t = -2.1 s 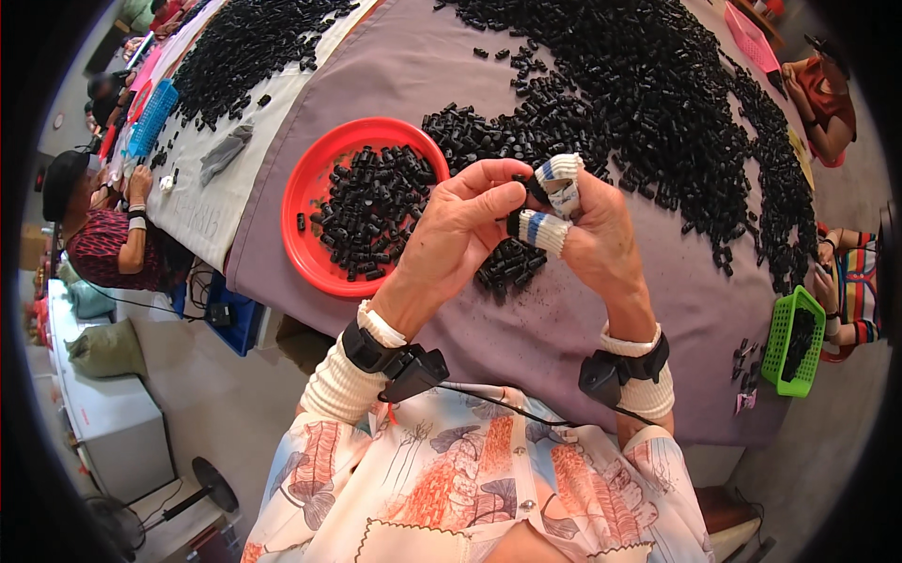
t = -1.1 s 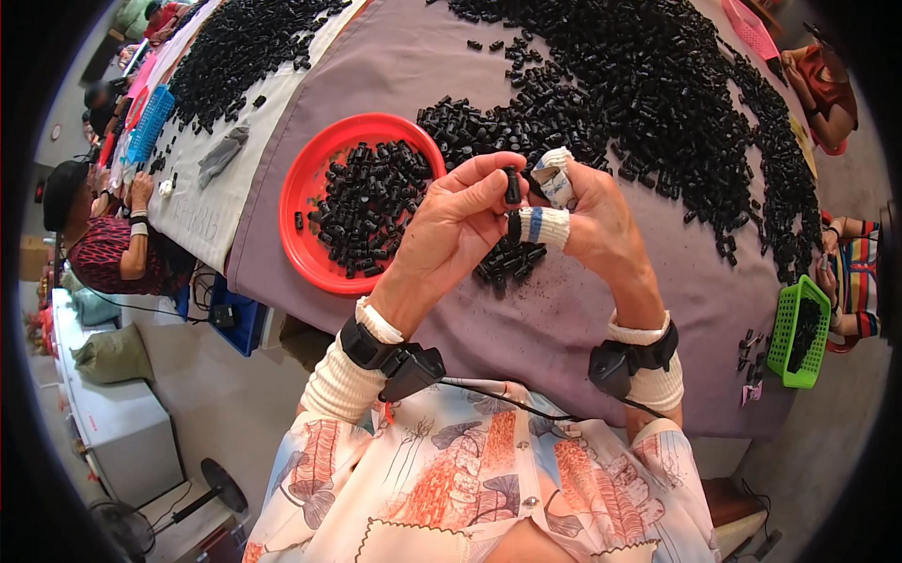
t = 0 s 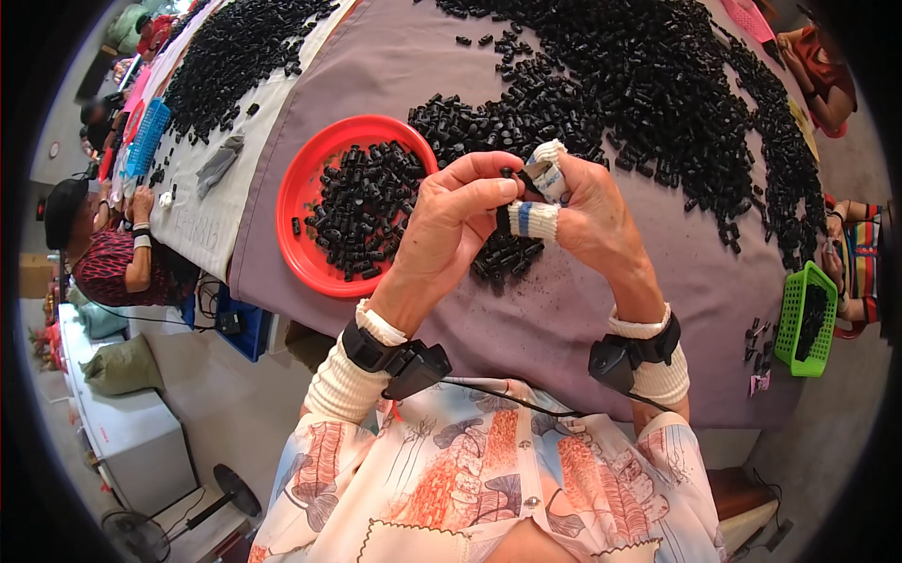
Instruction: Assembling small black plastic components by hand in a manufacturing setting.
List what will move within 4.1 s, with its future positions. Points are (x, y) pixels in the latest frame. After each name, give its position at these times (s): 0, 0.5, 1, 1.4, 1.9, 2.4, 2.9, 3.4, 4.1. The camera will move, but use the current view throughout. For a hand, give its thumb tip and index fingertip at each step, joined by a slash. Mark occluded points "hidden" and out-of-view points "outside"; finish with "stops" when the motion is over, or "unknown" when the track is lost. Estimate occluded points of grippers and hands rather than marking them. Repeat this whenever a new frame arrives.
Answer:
small metal trimming blade: (540, 169) (536, 174) (526, 179) (528, 182) (528, 194) (533, 187) (533, 191) (534, 190) (569, 161)
small black plastic component: (510, 183) (512, 188) (512, 194) (515, 198) (516, 204) (520, 202) (522, 204) (523, 204) hidden
left hand: (503, 181)/(514, 160) (490, 170)/(514, 156) (496, 172)/(517, 162) (497, 177)/(521, 162) (504, 179)/(524, 168) (505, 181)/(525, 168) (509, 181)/(529, 171) (511, 180)/(530, 171) (387, 181)/(388, 165)
right hand: (509, 216)/(527, 193) (510, 215)/(529, 199) (504, 225)/(528, 204) (503, 225)/(526, 209) (509, 227)/(530, 214) (510, 230)/(530, 209) (509, 231)/(529, 213) (511, 231)/(532, 214) (543, 188)/(554, 197)

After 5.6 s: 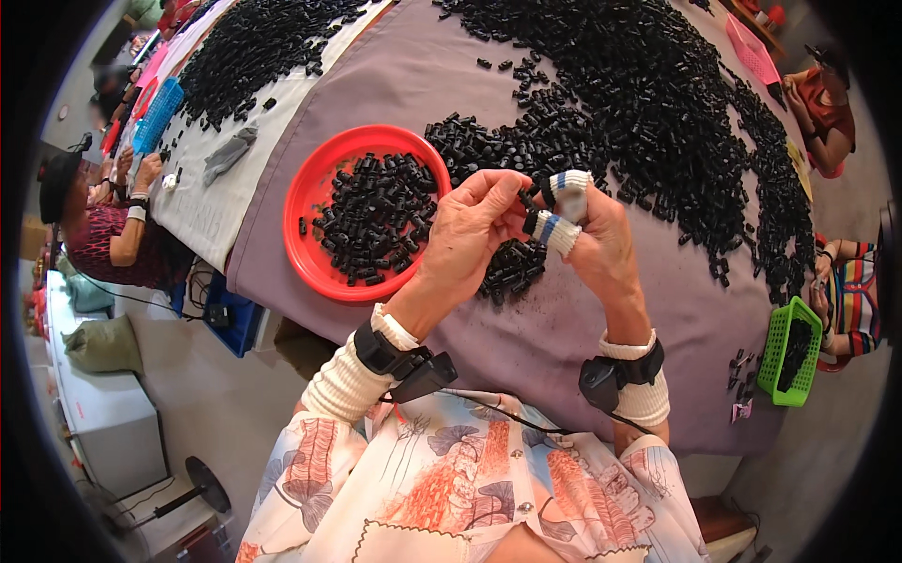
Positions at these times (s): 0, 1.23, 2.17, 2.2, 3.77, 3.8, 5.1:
small black plastic component: (527, 200) (540, 209) (540, 214) (540, 214) (542, 221) (541, 221) (536, 216)
left hand: (506, 176)/(526, 185) (524, 189)/(541, 182) (529, 191)/(550, 186) (529, 191)/(549, 186) (531, 196)/(549, 191) (531, 195)/(549, 190) (525, 192)/(545, 188)
right hand: (532, 221)/(542, 203) (526, 240)/(548, 221) (526, 240)/(548, 226) (526, 240)/(547, 227) (526, 246)/(548, 239) (525, 246)/(548, 238) (525, 240)/(544, 226)

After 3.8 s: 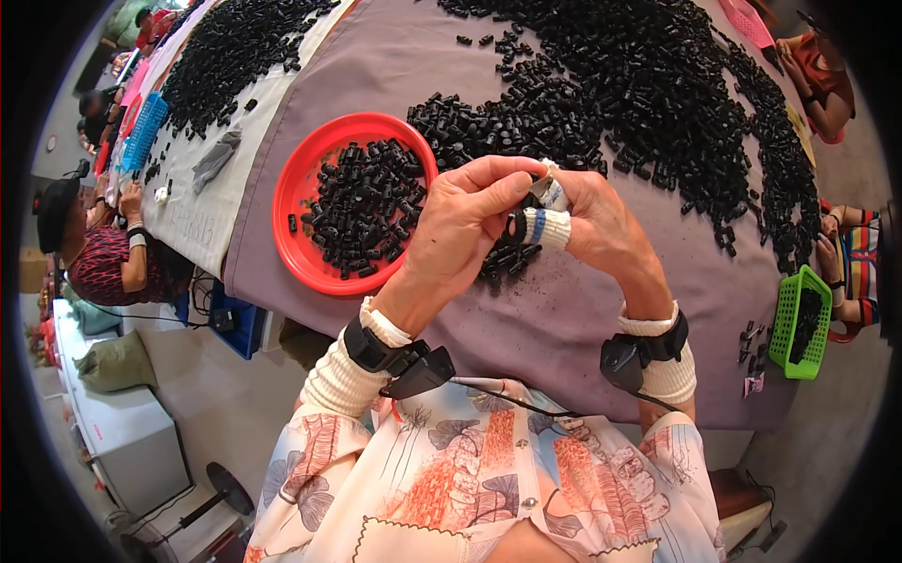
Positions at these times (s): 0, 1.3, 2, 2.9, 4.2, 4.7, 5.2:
small metal trimming blade: (541, 187) (536, 179) (538, 179) (531, 178) (559, 163) (562, 170) (568, 166)
small black plastic component: (530, 198) (523, 193) (519, 185) (512, 190) hidden hidden hidden
left hand: (517, 172)/(536, 165) (510, 169)/(531, 163) (505, 169)/(528, 161) (496, 167)/(522, 164) (485, 205)/(472, 193) (504, 206)/(497, 180) (508, 197)/(514, 151)
right hand: (515, 226)/(540, 216) (515, 220)/(535, 203) (512, 219)/(532, 206) (508, 218)/(527, 206) (539, 188)/(551, 194) (541, 194)/(553, 195) (529, 195)/(535, 193)

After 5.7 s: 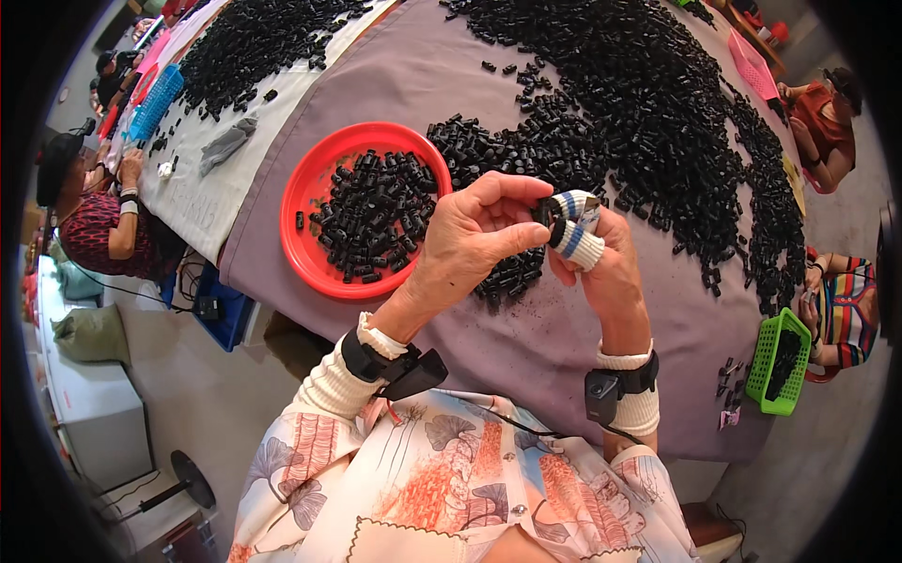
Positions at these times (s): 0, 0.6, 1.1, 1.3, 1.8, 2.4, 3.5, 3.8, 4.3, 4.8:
small metal trimming blade: (592, 204) (583, 206) (568, 203) (561, 201) (557, 201) (573, 199) (559, 203) (548, 205) (547, 212) (566, 195)
left hand: (543, 232)/(544, 191) (531, 203)/(540, 189) (511, 192)/(530, 178) (512, 192)/(535, 180) (511, 192)/(534, 180) (517, 187)/(533, 175) (517, 195)/(543, 187) (518, 197)/(540, 190) (521, 199)/(543, 195) (413, 170)/(419, 156)
right hand: (554, 227)/(550, 225) (546, 228)/(546, 228) (530, 238)/(547, 225) (528, 242)/(545, 226) (528, 234)/(546, 230) (536, 229)/(553, 216) (530, 237)/(548, 234) (523, 244)/(542, 231) (523, 246)/(544, 240) (541, 214)/(548, 221)

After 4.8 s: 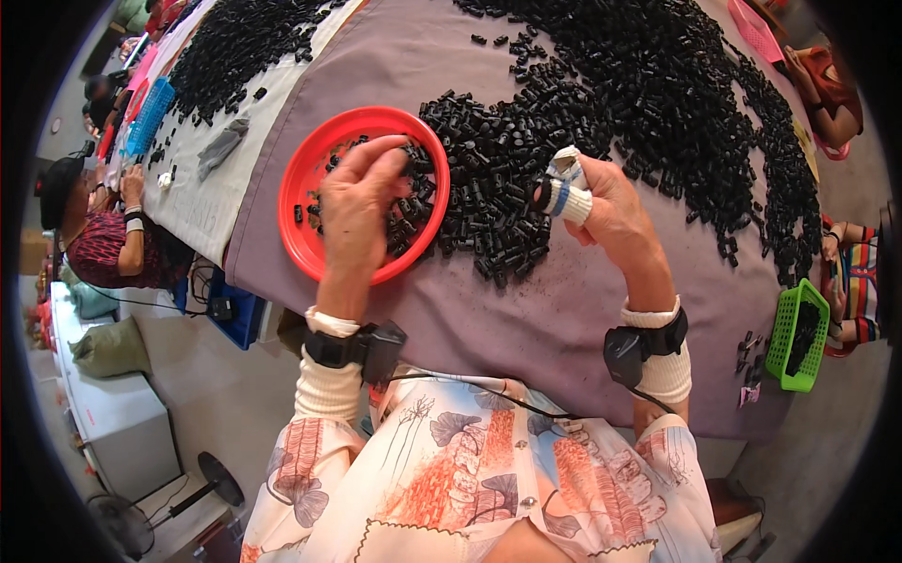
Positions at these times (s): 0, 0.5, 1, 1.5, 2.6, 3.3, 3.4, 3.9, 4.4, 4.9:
small metal trimming blade: (564, 165) (582, 167) (581, 172) (567, 164) (580, 180) (574, 180) (575, 180) (575, 174) (566, 176) (548, 166)
left hand: (400, 152)/(406, 138) (519, 203)/(500, 186) (516, 203)/(505, 196) (508, 179)/(515, 176) (503, 175)/(515, 152) (503, 169)/(518, 148) (502, 171)/(518, 149) (498, 174)/(517, 149) (502, 177)/(522, 155) (504, 171)/(526, 154)
right hand: (538, 188)/(547, 194) (558, 189)/(575, 199) (559, 195)/(570, 202) (532, 198)/(533, 179) (529, 209)/(542, 183) (523, 213)/(537, 175) (523, 213)/(538, 173) (521, 206)/(544, 169) (518, 209)/(542, 181) (515, 216)/(540, 192)

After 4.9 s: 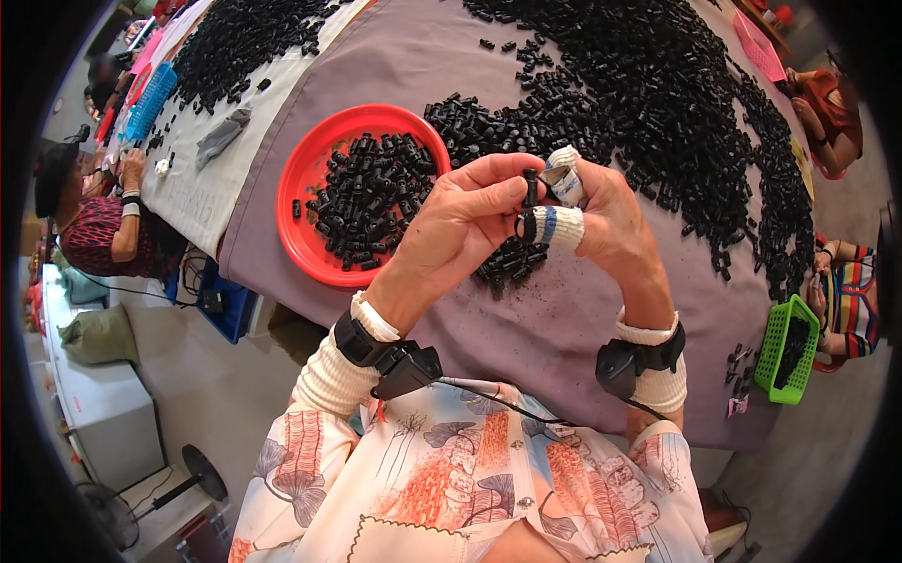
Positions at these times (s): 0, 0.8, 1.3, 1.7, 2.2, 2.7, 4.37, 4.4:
small metal trimming blade: (555, 175) (542, 184) (540, 191) (547, 183) (541, 189) (540, 194) (553, 188) (553, 188)
left hand: (512, 177)/(535, 161) (515, 177)/(538, 166) (517, 181)/(539, 171) (514, 177)/(538, 167) (516, 181)/(539, 172) (521, 181)/(541, 172) (529, 200)/(538, 180) (528, 198)/(536, 181)

